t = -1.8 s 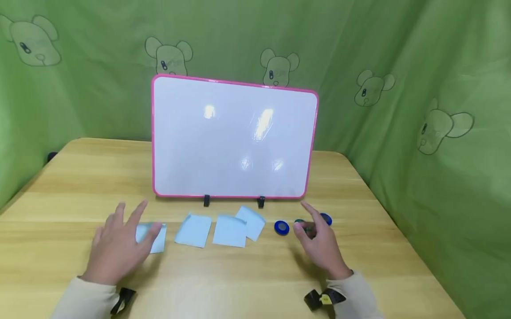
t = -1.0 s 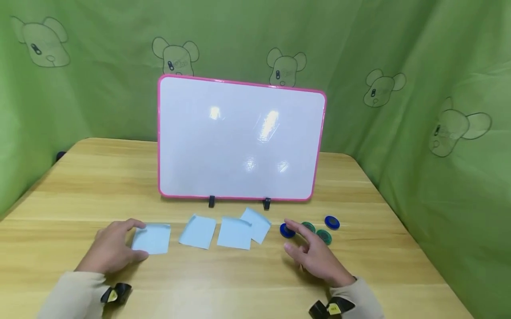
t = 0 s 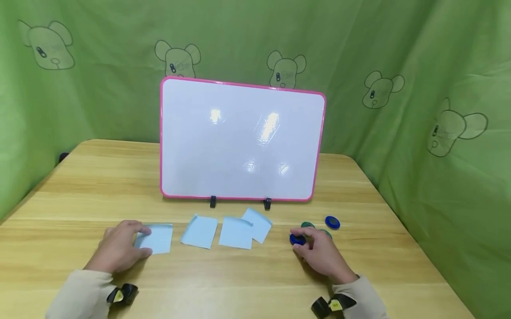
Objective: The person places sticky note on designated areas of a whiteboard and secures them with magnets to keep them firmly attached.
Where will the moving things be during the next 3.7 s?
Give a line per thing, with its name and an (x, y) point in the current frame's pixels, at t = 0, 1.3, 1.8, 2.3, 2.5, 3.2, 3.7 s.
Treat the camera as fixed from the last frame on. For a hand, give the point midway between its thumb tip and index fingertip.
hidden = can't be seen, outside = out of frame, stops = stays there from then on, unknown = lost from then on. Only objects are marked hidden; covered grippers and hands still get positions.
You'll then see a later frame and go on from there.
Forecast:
light blue sticky note: (155, 238) (165, 229) (163, 216) (170, 195) (174, 188) (182, 172) (186, 161)
round blue magnet: (298, 239) (306, 242) (308, 235) (296, 202) (290, 193) (275, 170) (263, 160)
left hand: (166, 239) (171, 226) (169, 210) (174, 191) (178, 183) (186, 166) (189, 154)
right hand: (304, 237) (309, 239) (318, 224) (307, 197) (301, 189) (286, 166) (274, 156)

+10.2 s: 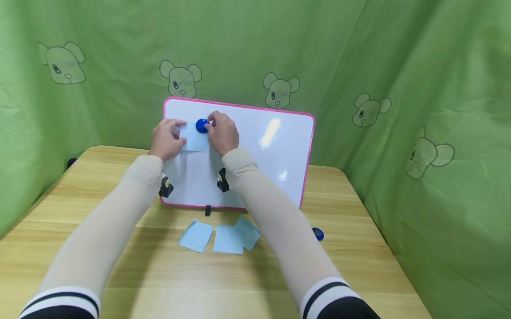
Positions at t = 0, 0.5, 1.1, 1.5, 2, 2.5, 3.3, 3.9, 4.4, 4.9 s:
left hand: (199, 132) (198, 133) (198, 134) (197, 137) (195, 142) (195, 146) (198, 169) (201, 195) (205, 209) (209, 221)
right hand: (220, 123) (222, 124) (235, 126) (248, 132) (264, 139) (281, 151) (307, 179) (314, 202) (313, 217) (307, 227)

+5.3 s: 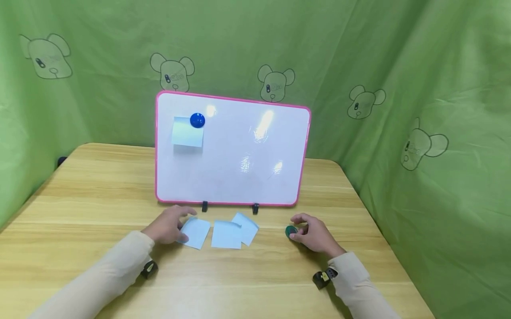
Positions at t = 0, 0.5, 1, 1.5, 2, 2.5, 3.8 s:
light blue sticky note: (194, 232) (193, 232) (195, 231) (196, 223) (196, 219) (197, 213) (203, 197)
round green magnet: (291, 232) (292, 232) (294, 232) (297, 228) (299, 225) (299, 218) (292, 202)
left hand: (206, 226) (203, 229) (201, 226) (202, 220) (201, 214) (202, 208) (209, 193)
right hand: (303, 227) (303, 228) (303, 229) (306, 225) (308, 222) (309, 215) (304, 201)

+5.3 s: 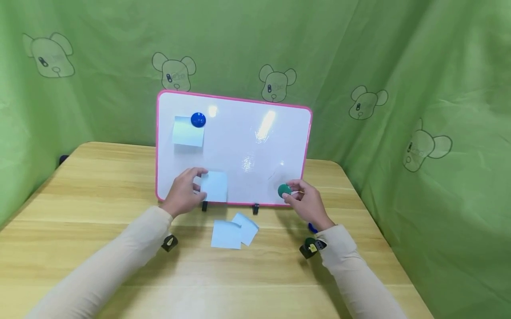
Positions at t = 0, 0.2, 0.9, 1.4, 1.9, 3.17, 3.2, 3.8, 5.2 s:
light blue sticky note: (214, 186) (217, 184) (222, 179) (224, 173) (226, 171) (230, 165) (230, 165) (231, 158) (234, 147)
round green magnet: (285, 191) (283, 189) (280, 183) (273, 179) (269, 174) (262, 165) (262, 164) (255, 157) (248, 139)
left hand: (220, 183) (223, 180) (228, 175) (230, 170) (232, 168) (236, 162) (236, 162) (237, 158) (240, 146)
right hand: (296, 189) (296, 188) (292, 182) (287, 178) (283, 173) (276, 164) (276, 164) (270, 156) (264, 140)

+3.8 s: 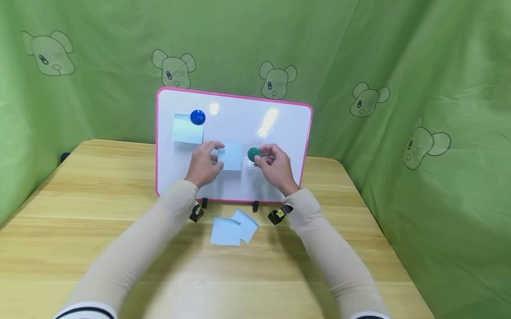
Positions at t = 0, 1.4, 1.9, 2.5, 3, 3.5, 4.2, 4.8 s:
light blue sticky note: (231, 156) (233, 145) (233, 141) (232, 136) stops
round green magnet: (255, 154) (247, 137) (244, 132) (238, 126) (239, 121) stops
left hand: (237, 155) (239, 144) (239, 139) (240, 135) stops
right hand: (269, 154) (263, 137) (260, 132) (256, 126) stops

